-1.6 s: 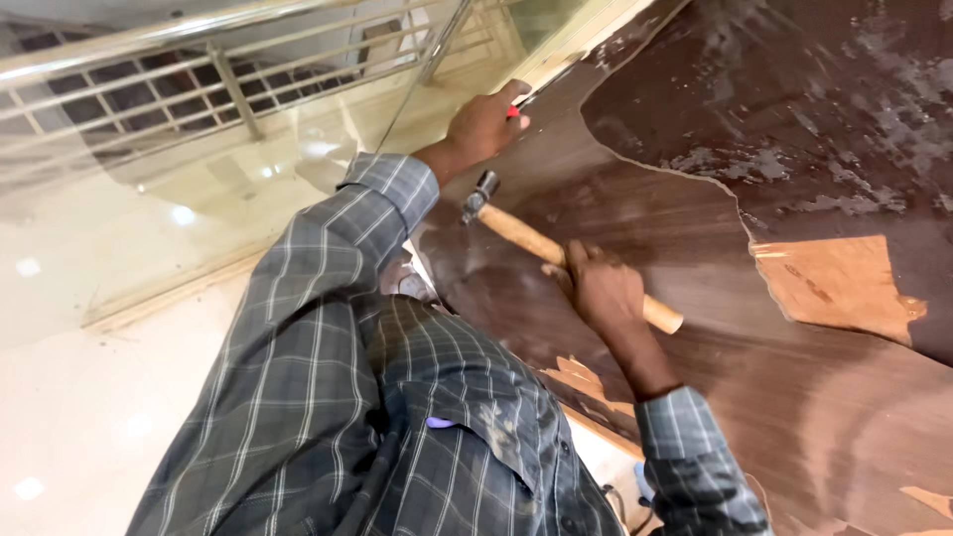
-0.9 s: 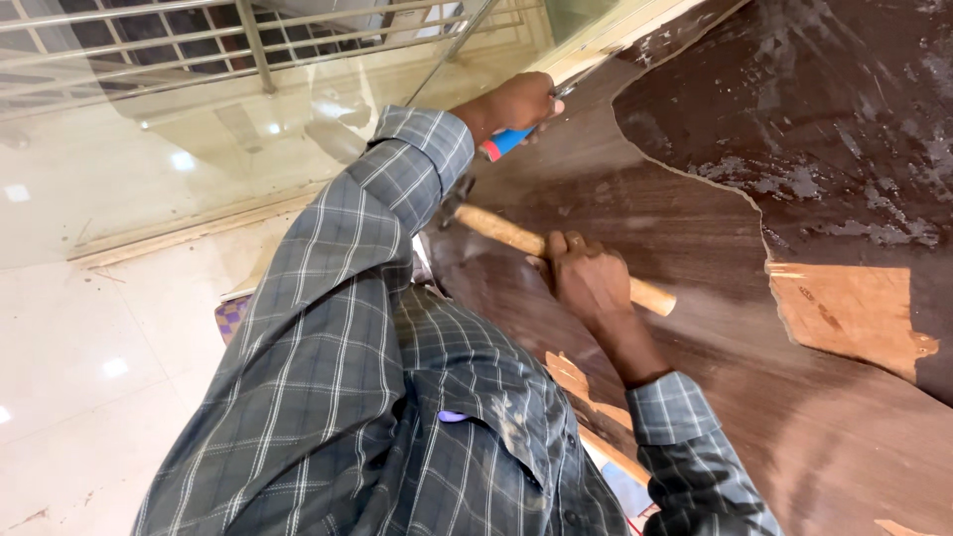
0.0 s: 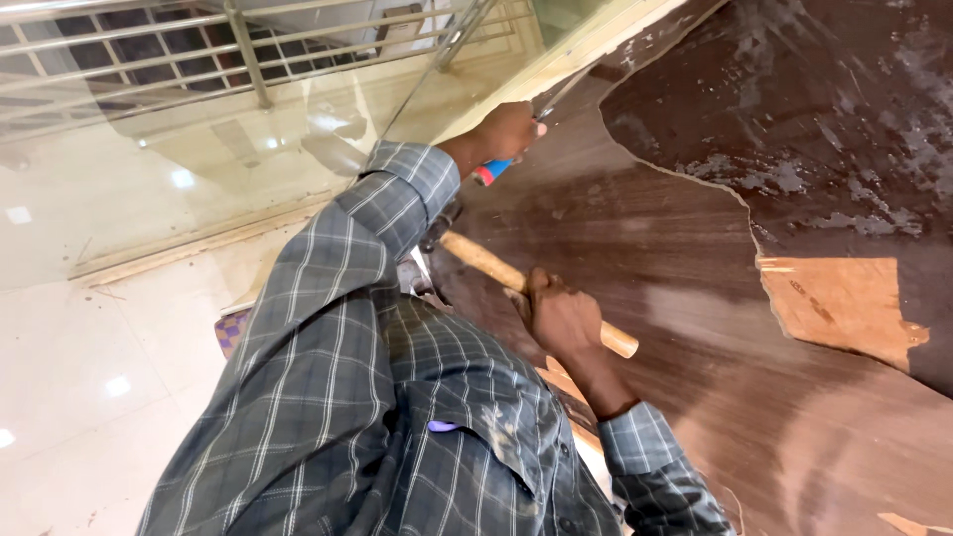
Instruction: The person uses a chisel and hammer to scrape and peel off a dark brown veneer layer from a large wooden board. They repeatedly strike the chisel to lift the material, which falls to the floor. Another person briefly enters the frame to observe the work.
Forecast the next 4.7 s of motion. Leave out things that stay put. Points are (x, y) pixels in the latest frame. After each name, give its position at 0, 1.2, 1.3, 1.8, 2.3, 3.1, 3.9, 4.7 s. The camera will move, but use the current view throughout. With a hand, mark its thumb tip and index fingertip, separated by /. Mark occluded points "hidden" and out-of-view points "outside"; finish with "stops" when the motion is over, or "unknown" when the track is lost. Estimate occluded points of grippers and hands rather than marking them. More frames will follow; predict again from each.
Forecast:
wooden-handled ball-peen hammer: (518, 281) (512, 264) (507, 273) (515, 291) (529, 277) (584, 264) (564, 254) (542, 283)
chisel with blue and red handle: (524, 134) (523, 132) (524, 133) (525, 130) (527, 131) (529, 127) (538, 118) (541, 112)
left hand: (546, 129)/(527, 143) (542, 125)/(528, 135) (545, 127)/(528, 139) (548, 117)/(534, 127) (550, 114)/(533, 123) (553, 112)/(536, 122) (561, 103)/(547, 114) (568, 91)/(546, 105)
right hand: (510, 292)/(537, 289) (506, 275)/(534, 275) (501, 285)/(527, 279) (510, 302)/(534, 293) (522, 285)/(551, 283) (578, 275)/(607, 276) (552, 266)/(578, 262) (534, 292)/(558, 285)

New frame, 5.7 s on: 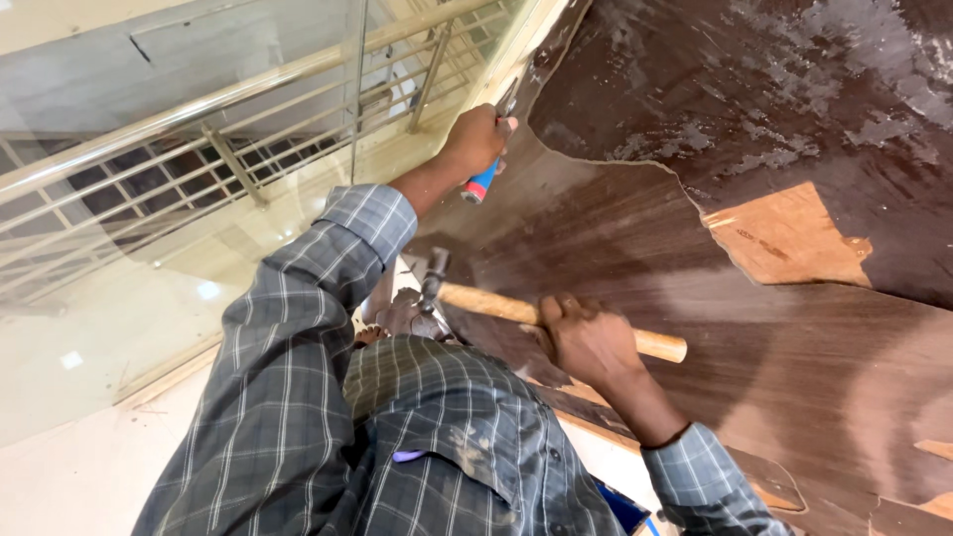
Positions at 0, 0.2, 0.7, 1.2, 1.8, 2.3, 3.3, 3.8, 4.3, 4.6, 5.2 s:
wooden-handled ball-peen hammer: (536, 314) (510, 339) (540, 301) (529, 314) (552, 275) (535, 293) (619, 309) (651, 336) (626, 274) (642, 253) (647, 177)
chisel with blue and red handle: (494, 146) (493, 144) (494, 132) (495, 123) (498, 111) (496, 99) (565, 121) (582, 106) (573, 97) (570, 107) (583, 126)
left hand: (514, 120)/(504, 134) (515, 119)/(504, 132) (520, 106)/(507, 119) (518, 96)/(506, 112) (519, 86)/(509, 101) (521, 71)/(508, 87) (584, 95)/(562, 114) (594, 75)/(580, 96) (580, 73)/(569, 95) (577, 80)/(565, 103) (572, 58)/(597, 22)
right hand: (526, 327)/(554, 318) (522, 343)/(541, 325) (535, 313)/(560, 302) (541, 316)/(548, 305) (540, 284)/(568, 273) (542, 296)/(557, 289) (610, 341)/(600, 353) (632, 362)/(608, 348) (603, 285)/(588, 294) (604, 256)/(606, 259) (597, 192)/(613, 191)

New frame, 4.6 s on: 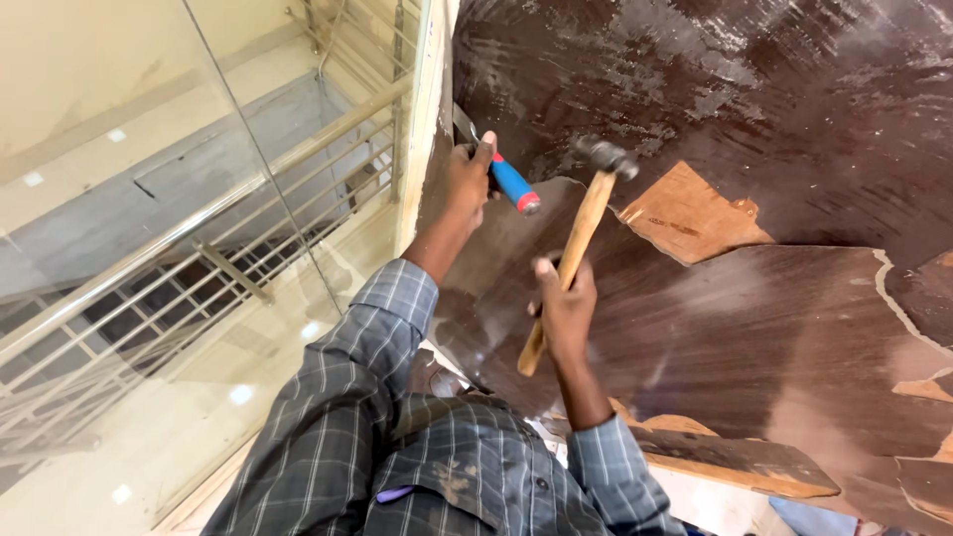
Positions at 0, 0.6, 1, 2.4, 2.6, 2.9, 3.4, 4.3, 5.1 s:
wooden-handled ball-peen hammer: (575, 250) (554, 186) (552, 174) (487, 246) (502, 245) (529, 241) (501, 258) (499, 253) (467, 260)
chisel with blue and red handle: (493, 156) (490, 160) (492, 155) (475, 197) (473, 200) (493, 211) (470, 222) (473, 208) (443, 222)
narrow dark brown veneer strip: (441, 141) hidden hidden (442, 136) (441, 137) (437, 151) (413, 183) hidden hidden
left hand: (490, 134)/(489, 155) (473, 117)/(483, 88) (441, 112)/(432, 102) (445, 110)/(436, 143) (454, 106)/(438, 144) (440, 136)/(440, 162) (403, 191)/(412, 212) (483, 217)/(490, 224) (452, 224)/(454, 226)
right hand: (541, 260)/(548, 264) (517, 208)/(533, 205) (524, 198)/(541, 200) (483, 260)/(506, 246) (491, 261)/(515, 243) (516, 260)/(539, 243) (497, 275)/(514, 262) (487, 269)/(507, 267) (443, 278)/(465, 280)

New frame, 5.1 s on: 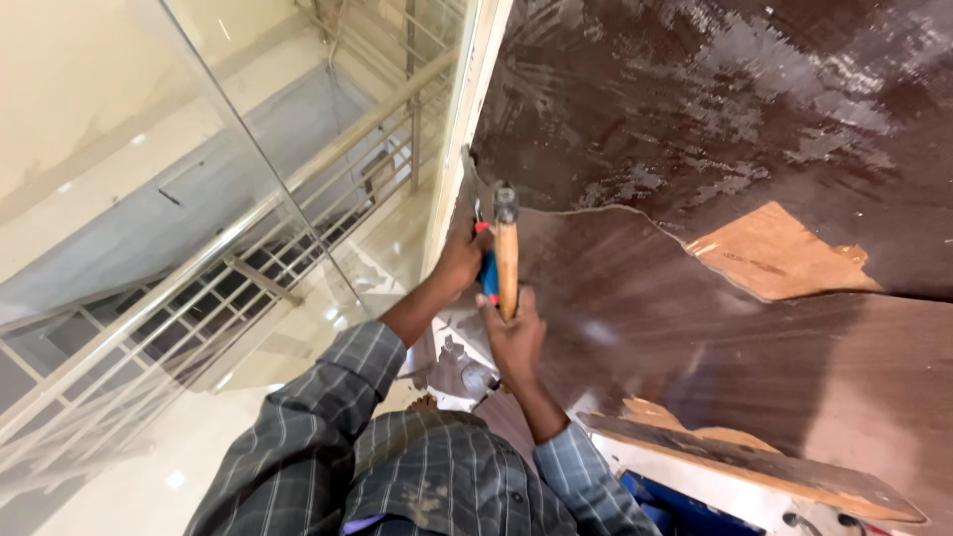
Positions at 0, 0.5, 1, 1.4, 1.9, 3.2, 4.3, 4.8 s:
wooden-handled ball-peen hammer: (508, 275) (548, 275) (499, 290) (509, 287) (529, 281) (585, 358) outside outside
chisel with blue and red handle: (481, 229) (508, 237) (478, 236) (489, 246) (496, 231) (587, 303) outside outside
left hand: (489, 229)/(491, 230) (518, 234)/(522, 245) (483, 237)/(471, 239) (496, 244)/(499, 243) (506, 230)/(502, 253) (597, 336)/(604, 292) outside outside
right hand: (481, 294)/(505, 296) (530, 295)/(554, 287) (470, 303)/(492, 296) (489, 317)/(514, 303) (505, 293)/(531, 283) (547, 377)/(571, 366) outside outside

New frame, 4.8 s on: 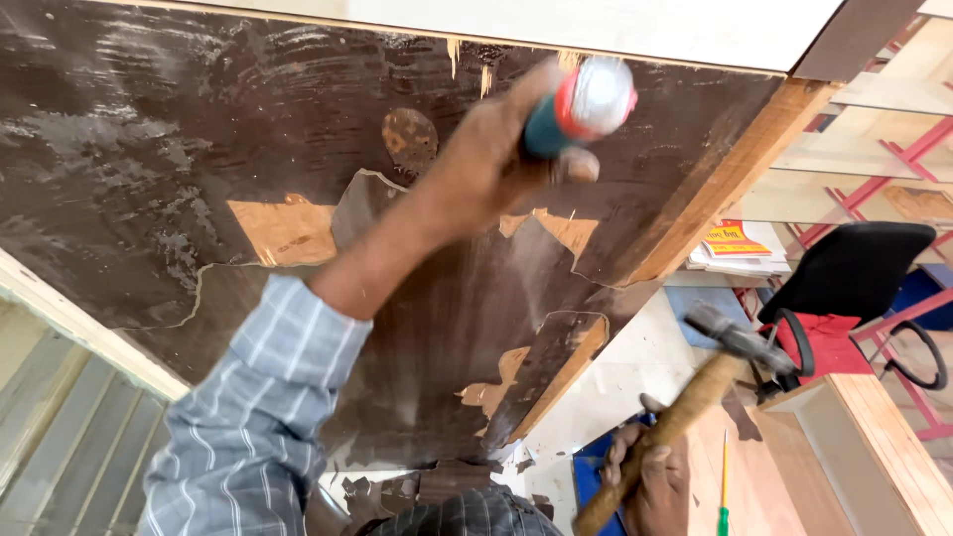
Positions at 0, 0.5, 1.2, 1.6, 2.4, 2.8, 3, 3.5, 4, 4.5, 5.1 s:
wooden-handled ball-peen hammer: (670, 424) (583, 447) (617, 380) (659, 334) (700, 273) (686, 267) (770, 278) (729, 389) (640, 414) (544, 384) (545, 398)
chisel with blue and red handle: (539, 137) (538, 164) (530, 164) (542, 153) (526, 139) (536, 151) (537, 165) (495, 275) (500, 327) (494, 341) (493, 355)
broad jagged brown veneer piece: hidden hidden hidden hidden hidden hidden hidden (373, 287) (373, 287) (373, 287) (381, 314)
left hand: (592, 175)/(583, 78) (563, 210)/(593, 134) (559, 207)/(585, 119) (577, 191)/(594, 97) (564, 169)/(562, 124) (569, 186)/(563, 147) (570, 198)/(565, 158) (518, 291)/(513, 253) (517, 350)/(521, 326) (505, 351)/(509, 340) (417, 302)/(414, 290)
right hand: (667, 447)/(647, 400) (567, 463)/(560, 439) (591, 437)/(598, 405) (633, 350)/(643, 370) (665, 259)/(673, 295) (655, 279)/(693, 322) (756, 258)/(733, 283) (724, 422)/(697, 412) (617, 429)/(616, 418) (544, 361)/(525, 372) (521, 403)/(520, 389)

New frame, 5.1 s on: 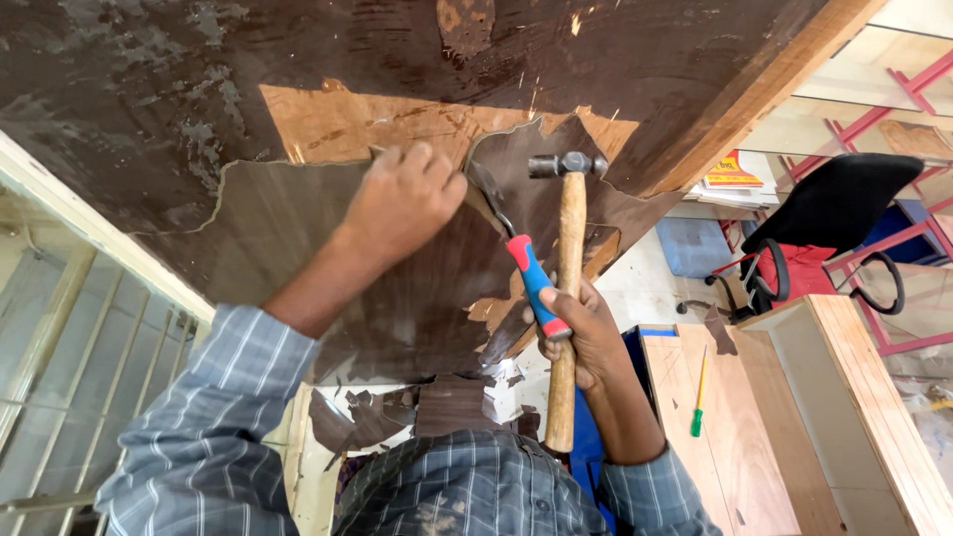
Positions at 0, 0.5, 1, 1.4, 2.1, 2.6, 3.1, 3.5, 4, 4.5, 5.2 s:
wooden-handled ball-peen hammer: (569, 290) (587, 340) (592, 367) (566, 361) (558, 405) (550, 399) (544, 387) (559, 384) (584, 365) (592, 363) (622, 341)
chisel with blue and red handle: (520, 249) (537, 310) (541, 343) (515, 337) (512, 372) (500, 372) (492, 366) (504, 354) (481, 271) (450, 223) (448, 216)
broad jagged brown veneer piece: (424, 186) (435, 239) (417, 276) (308, 397) hidden hidden hidden hidden hidden hidden hidden
left hand: (447, 191)/(444, 178) (419, 274)/(422, 260) (390, 325)/(392, 317) (285, 438)/(291, 419) (507, 382)/(516, 380) outside outside (514, 379)/(525, 360) (506, 280)/(508, 272) (487, 228)/(476, 217) (477, 223)/(472, 210)
right hand: (547, 293)/(543, 283) (570, 348)/(565, 333) (577, 372)/(574, 368) (552, 365)/(548, 361) (541, 404)/(540, 398) (532, 413)/(535, 400) (524, 411)/(526, 392) (539, 404)/(543, 387) (588, 383)/(562, 374) (593, 374)/(570, 370) (597, 357)/(580, 343)

